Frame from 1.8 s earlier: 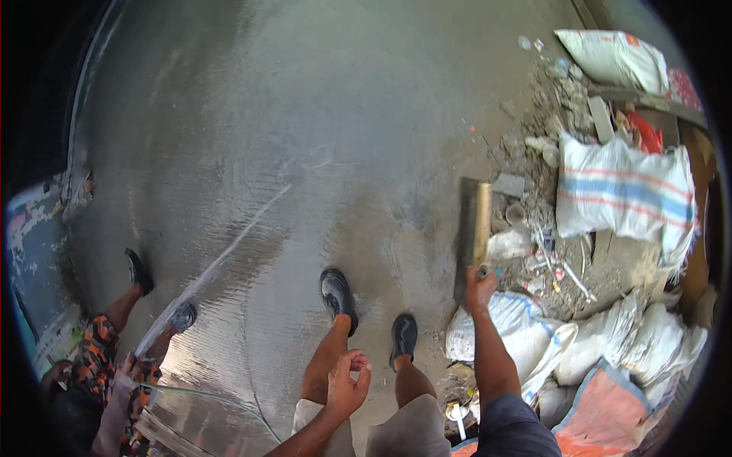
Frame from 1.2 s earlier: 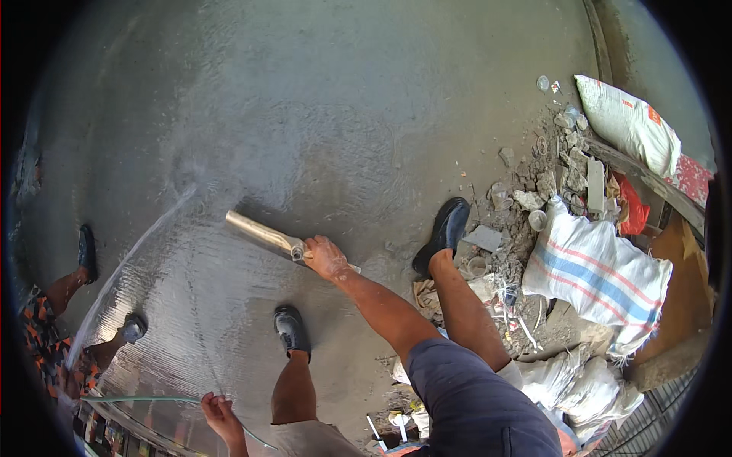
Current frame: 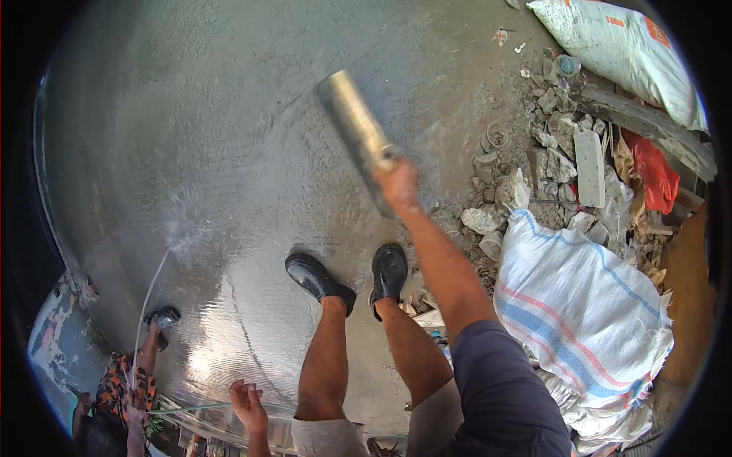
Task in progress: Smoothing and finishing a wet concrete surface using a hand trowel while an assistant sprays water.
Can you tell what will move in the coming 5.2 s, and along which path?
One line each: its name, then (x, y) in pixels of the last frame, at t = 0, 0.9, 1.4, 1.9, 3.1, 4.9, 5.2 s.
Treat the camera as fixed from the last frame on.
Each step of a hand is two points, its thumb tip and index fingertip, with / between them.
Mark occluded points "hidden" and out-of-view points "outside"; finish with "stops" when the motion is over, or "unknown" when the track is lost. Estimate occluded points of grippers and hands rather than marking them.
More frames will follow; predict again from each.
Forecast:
squeegee head with black rubber blade: (359, 135) (264, 181) outside outside outside hidden hidden
left hand: (252, 388)/(244, 382) (240, 367)/(232, 364) (244, 200)/(233, 195) (210, 198)/(196, 193) outside unknown
right hand: (384, 171)/(392, 164) (291, 183)/(291, 175) outside (505, 11)/(512, 13) outside unknown

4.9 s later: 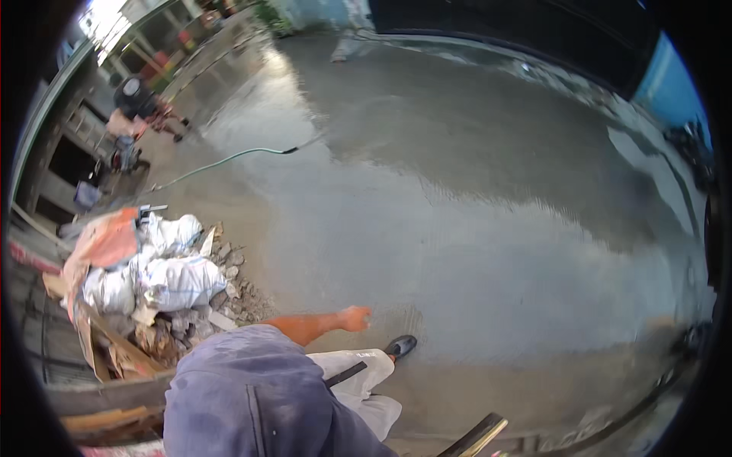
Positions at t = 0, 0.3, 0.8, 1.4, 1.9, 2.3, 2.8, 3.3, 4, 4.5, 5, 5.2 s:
squeegee head with black rubber blade: (475, 439) (516, 366) (556, 209) (503, 84) (438, 70) (370, 81) (362, 107) (360, 103) (368, 110) (294, 205) (334, 333) (346, 307)
green water hose with black nozzle: (234, 157) (234, 157) (234, 157) (234, 157) (234, 157) (234, 157) (274, 153) (252, 185) (232, 188) stops
left hand: (357, 325)/(359, 314) (371, 293)/(366, 281) (381, 337)/(372, 338) (387, 171)/(380, 174) (442, 186)/(436, 195) (343, 162)/(347, 165) (292, 161)/(291, 166) (276, 195)/(265, 196) (372, 210)/(360, 229) (353, 242)/(346, 259) (380, 291)/(374, 306) (449, 300)/(445, 315)
right hand: (465, 430)/(475, 432) (546, 324)/(557, 316) (561, 225)/(566, 215) (507, 91)/(511, 85) (444, 73)/(445, 71) (376, 82)/(377, 79) (362, 104)/(369, 103) (362, 104)/(367, 101) (371, 115)/(374, 110) (304, 205)/(299, 200) (336, 320)/(331, 320) (360, 291)/(354, 291)

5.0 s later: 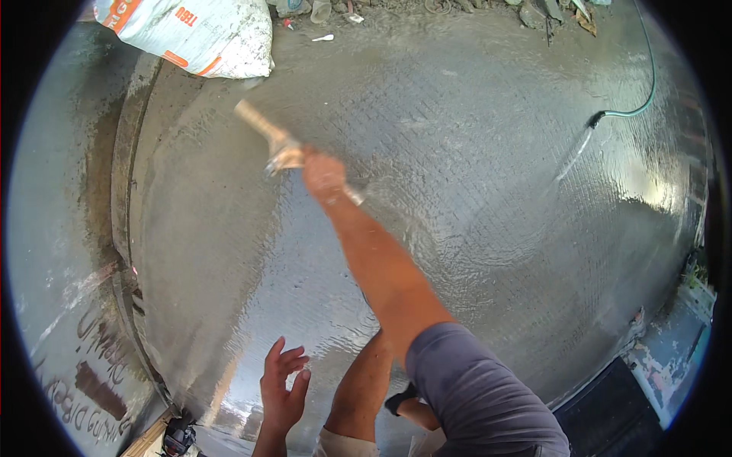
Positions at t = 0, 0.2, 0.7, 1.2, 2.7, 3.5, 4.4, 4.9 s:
squeegee head with black rubber blade: (288, 152) (328, 212) (505, 328) (307, 163) (133, 283) (127, 277) (144, 324) (266, 387)
left hand: (304, 377)/(280, 345) (267, 404)/(251, 385) (205, 408)/(193, 397) (183, 385)/(175, 366) (155, 377)/(153, 376) (250, 438)/(250, 437) outside (260, 433)/(263, 433)
right hand: (314, 165)/(319, 152) (347, 258)/(354, 241) (498, 330)/(505, 330) (300, 186)/(318, 176) (142, 294)/(137, 282) (130, 271)/(127, 266) (153, 323)/(149, 320) (252, 375)/(253, 373)

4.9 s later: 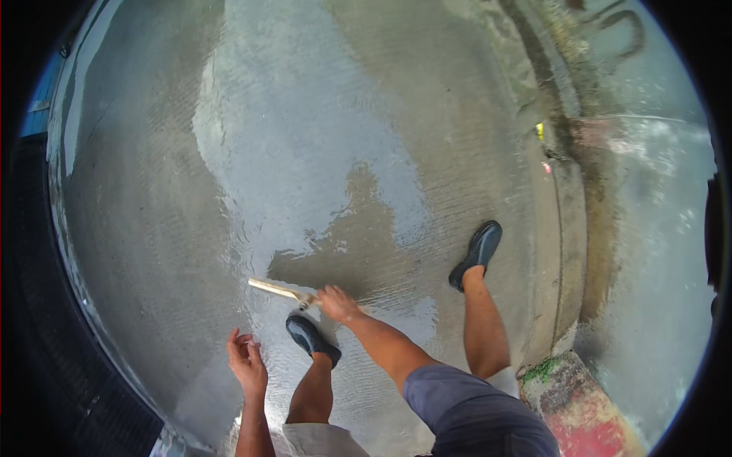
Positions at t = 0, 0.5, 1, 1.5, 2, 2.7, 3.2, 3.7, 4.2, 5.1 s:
squeegee head with black rubber blade: (293, 294) (516, 97) (554, 311) outside outside outside outside outside outside outside
left hand: (250, 345)/(237, 332) (354, 286)/(336, 268) (321, 212)/(321, 166) (611, 116)/(604, 108) unknown
right hand: (326, 299)/(324, 291) (511, 125)/(514, 125) (544, 341)/(545, 339) outside outside outside outside outside outside outside

